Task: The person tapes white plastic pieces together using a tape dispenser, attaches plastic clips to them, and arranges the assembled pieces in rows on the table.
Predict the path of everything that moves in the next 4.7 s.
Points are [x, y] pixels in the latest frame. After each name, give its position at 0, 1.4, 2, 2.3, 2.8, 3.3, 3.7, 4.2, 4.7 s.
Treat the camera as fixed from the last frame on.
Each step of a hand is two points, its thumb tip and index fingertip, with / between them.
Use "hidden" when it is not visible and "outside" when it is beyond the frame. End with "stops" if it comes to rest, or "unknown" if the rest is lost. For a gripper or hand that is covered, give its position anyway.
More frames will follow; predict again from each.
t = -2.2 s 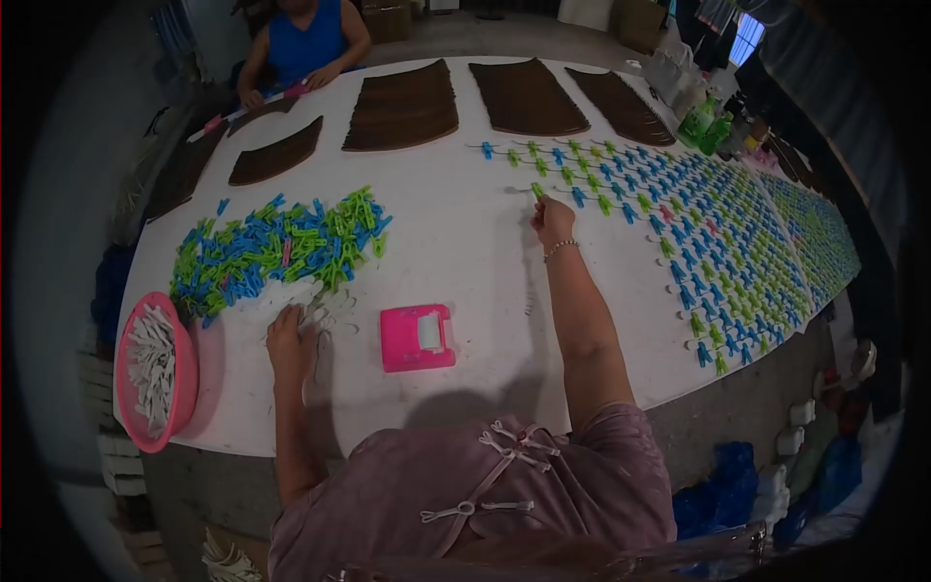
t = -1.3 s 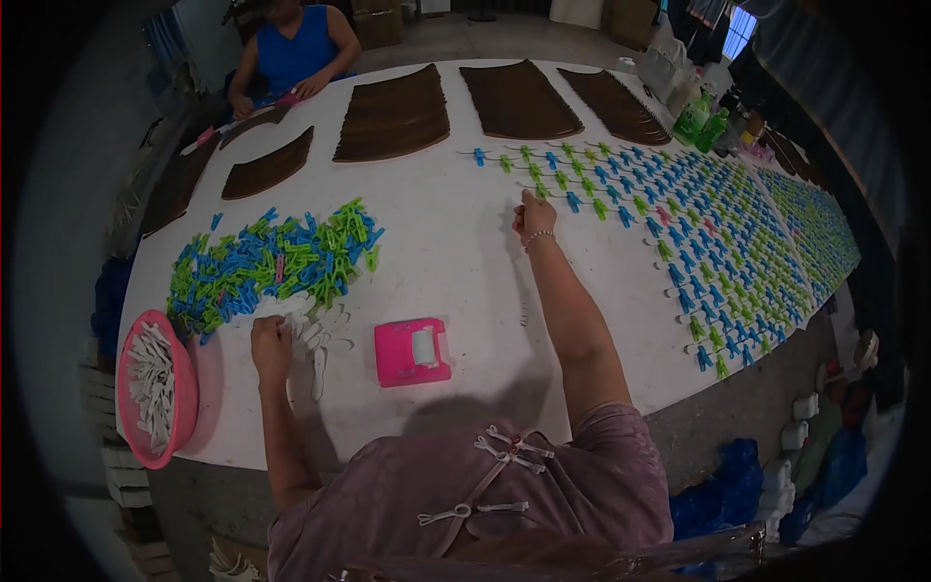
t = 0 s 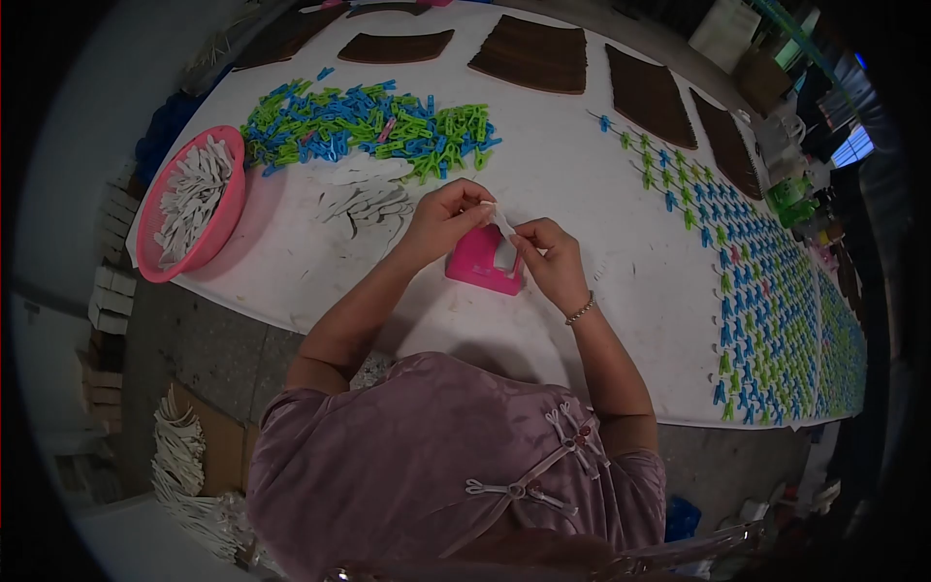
green plastic clip: hidden hidden hidden hidden hidden hidden hidden [482, 156] [511, 214]
white plastic strip: [500, 223] [513, 247] [522, 234] [501, 232] [508, 249] [524, 250] [500, 221] [421, 225] [462, 206]
left hand: [484, 208]/[484, 196] [490, 248]/[489, 241] [508, 253]/[504, 242] [495, 239]/[496, 217] [487, 248]/[491, 234] [500, 256]/[506, 240] [493, 243]/[491, 220] [447, 246]/[436, 223] [465, 236]/[460, 207]
right hand: [517, 240]/[517, 232] [538, 258]/[535, 245] [519, 251]/[525, 223] [509, 254]/[510, 226] [527, 265]/[528, 241] [547, 263]/[545, 236] [541, 212]/[535, 189] [498, 162]/[493, 154] [527, 227]/[539, 219]

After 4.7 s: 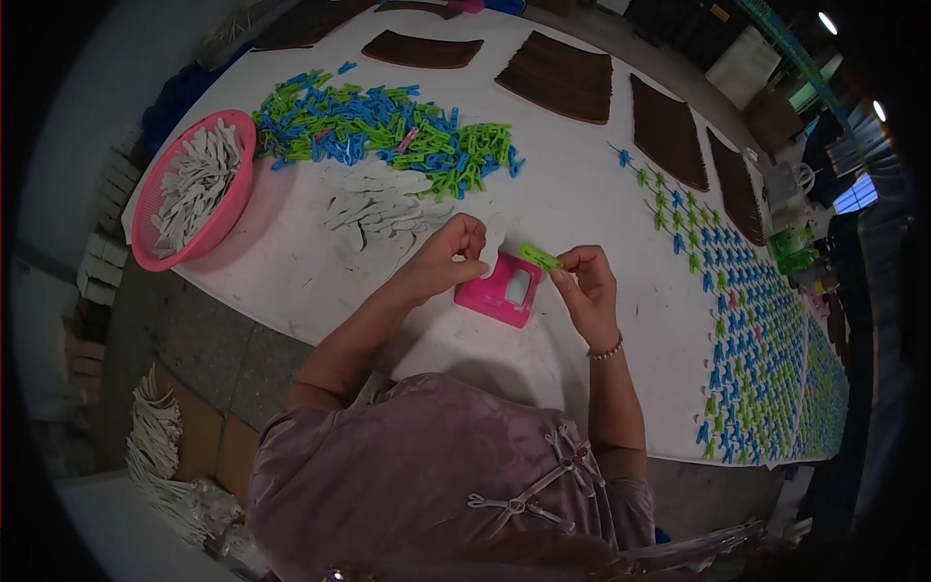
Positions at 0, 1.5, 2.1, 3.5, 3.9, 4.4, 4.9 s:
green plastic clip: [538, 258] [642, 197] stops
white plastic strip: [492, 244] [633, 188] stops
white plastic strip: hidden [409, 189] [409, 186] [520, 277] [513, 275] [524, 282] [544, 280]
left hand: [486, 271]/[483, 240] [398, 217]/[400, 199] [396, 211]/[399, 195] [509, 267]/[512, 261] [500, 270]/[502, 264] [505, 279]/[504, 274] [523, 287]/[525, 280]
right hand: [550, 271]/[562, 263] [642, 199]/[636, 199] [640, 193]/[634, 196] [533, 285]/[532, 277] [525, 283]/[525, 276] [542, 295]/[540, 284] [554, 283]/[557, 263]

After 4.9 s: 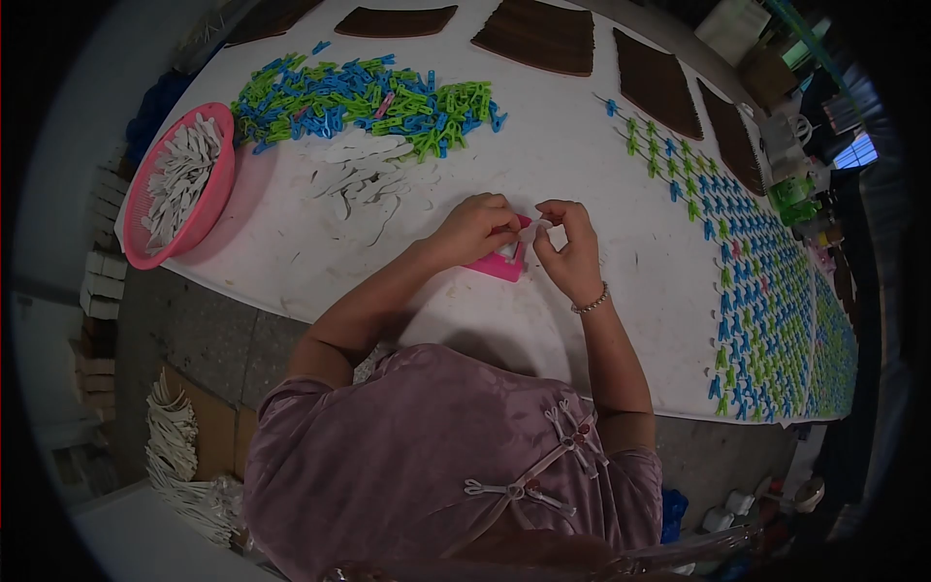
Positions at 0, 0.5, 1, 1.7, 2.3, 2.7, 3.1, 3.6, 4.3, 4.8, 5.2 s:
green plastic clip: hidden hidden hidden hidden [455, 143] [509, 170] [511, 222] [532, 172] [609, 124] stops
white plastic strip: [532, 228] [513, 218] [513, 235] [536, 236] [445, 204] [460, 191] [485, 204] [508, 176] [599, 116] stops
left hand: [512, 237]/[513, 230] [501, 228]/[503, 206] [486, 233]/[493, 216] [518, 248]/[528, 227] [443, 228]/[435, 204] [461, 218]/[450, 196] [477, 233]/[478, 200] [474, 212]/[471, 172] [377, 178]/[378, 160] stops
right hand: [543, 230]/[543, 208] [511, 237]/[515, 210] [529, 248]/[529, 225] [559, 242]/[555, 214] [460, 164]/[456, 147] [520, 182]/[530, 172] [528, 238]/[541, 224] [545, 190]/[546, 186] [611, 124]/[610, 128] [613, 119]/[611, 124] [554, 130]/[552, 137]

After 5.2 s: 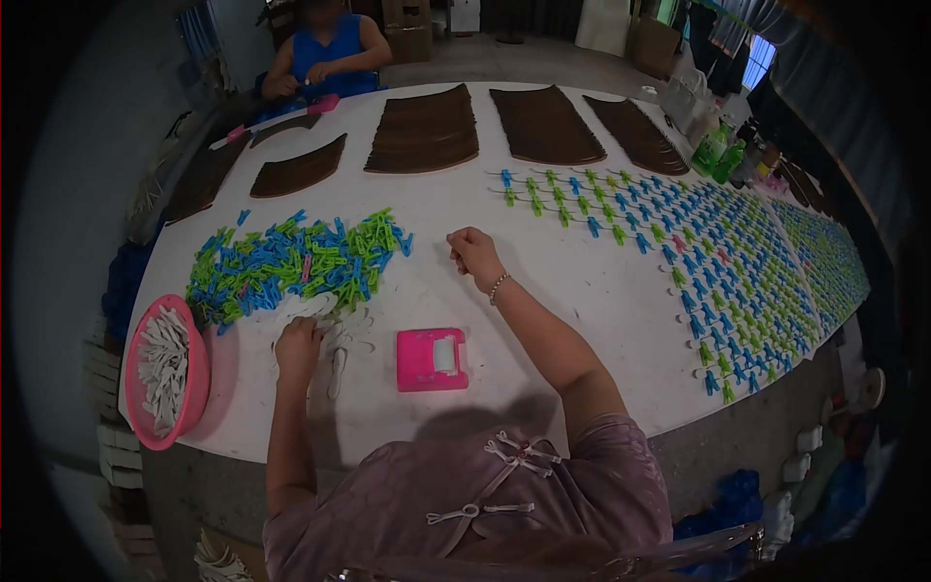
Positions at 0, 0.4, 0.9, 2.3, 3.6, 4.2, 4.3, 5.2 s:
white plastic strip: [319, 313] [329, 294] [423, 337] [453, 345] [445, 351] [459, 345] [455, 340] [367, 348]
left hand: [317, 332]/[313, 324] [317, 296]/[312, 281] [406, 334]/[398, 313] [431, 355]/[427, 350] [423, 358]/[420, 345] [450, 355]/[448, 339] [448, 354]/[445, 337] [372, 366]/[358, 350]
right hand: [449, 237]/[452, 242] [460, 292]/[462, 293] [439, 346]/[435, 338] [474, 345]/[465, 332] [469, 354]/[459, 334] [479, 343]/[463, 320] [466, 343]/[450, 318] [397, 273]/[408, 272]

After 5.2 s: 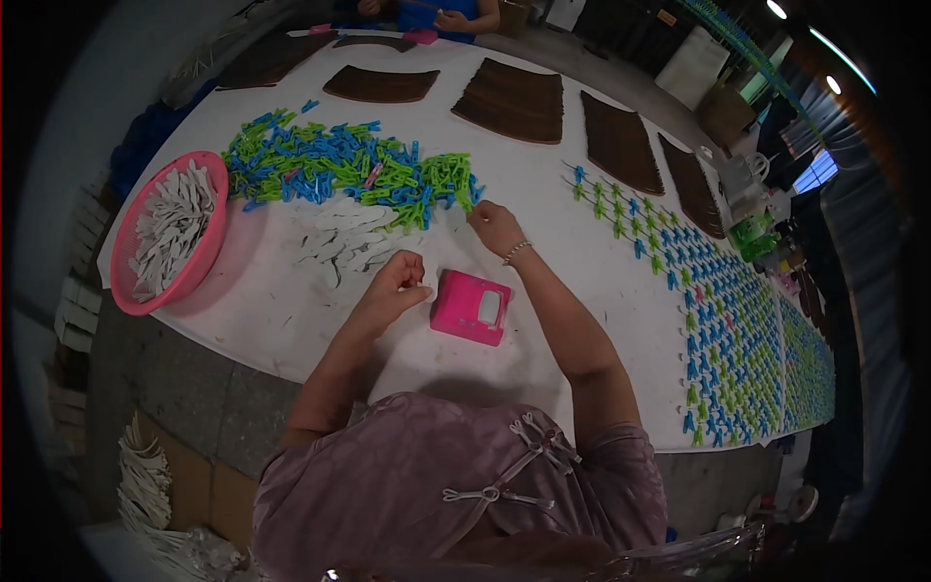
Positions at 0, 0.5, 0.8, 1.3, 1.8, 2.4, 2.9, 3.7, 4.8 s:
green plastic clip: [470, 207] [515, 306] [508, 315] [520, 305] [673, 311] [680, 306] [680, 304] hidden [678, 303]
white plastic strip: [431, 274] [483, 285] [492, 296] [495, 298] [657, 303] [672, 297] [672, 294] hidden [668, 296]
left hand: [429, 293]/[421, 272] [473, 311]/[474, 283] [479, 321]/[484, 293] [484, 321]/[490, 288] [377, 251]/[380, 224] [377, 251]/[378, 229] [376, 252]/[377, 231] unknown
right hand: [469, 215]/[477, 219] [524, 323]/[539, 308] [518, 330]/[534, 314] [527, 324]/[534, 316] [673, 317]/[667, 316] [680, 311]/[675, 314] [695, 301]/[691, 308] [679, 287]/[675, 286] [682, 311]/[678, 311]

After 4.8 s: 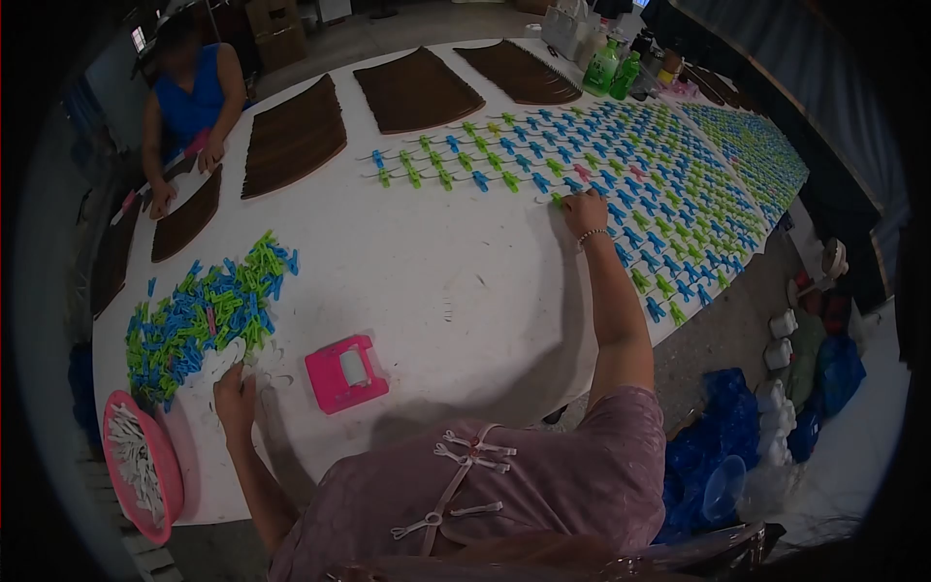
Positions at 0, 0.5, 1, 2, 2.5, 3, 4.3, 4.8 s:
green plastic clip: [559, 201] [538, 189] stops
white plastic strip: [544, 201] [530, 187] stops
white plastic strip: [233, 355] [231, 352] [290, 345] [323, 375] [346, 369] [353, 358] [349, 368] [357, 360]
left hand: [249, 382]/[238, 362] [245, 368]/[240, 357] [269, 348]/[258, 328] [302, 382]/[301, 375] [326, 379]/[321, 375] [344, 374]/[340, 369] [332, 379]/[325, 367] [352, 371]/[346, 355]
right hand: [569, 206]/[565, 208] [506, 227]/[505, 220] [347, 350]/[344, 336] [342, 368]/[335, 361] [370, 364]/[357, 359] [364, 351]/[347, 343] [371, 364]/[357, 350] [375, 356]/[352, 341]

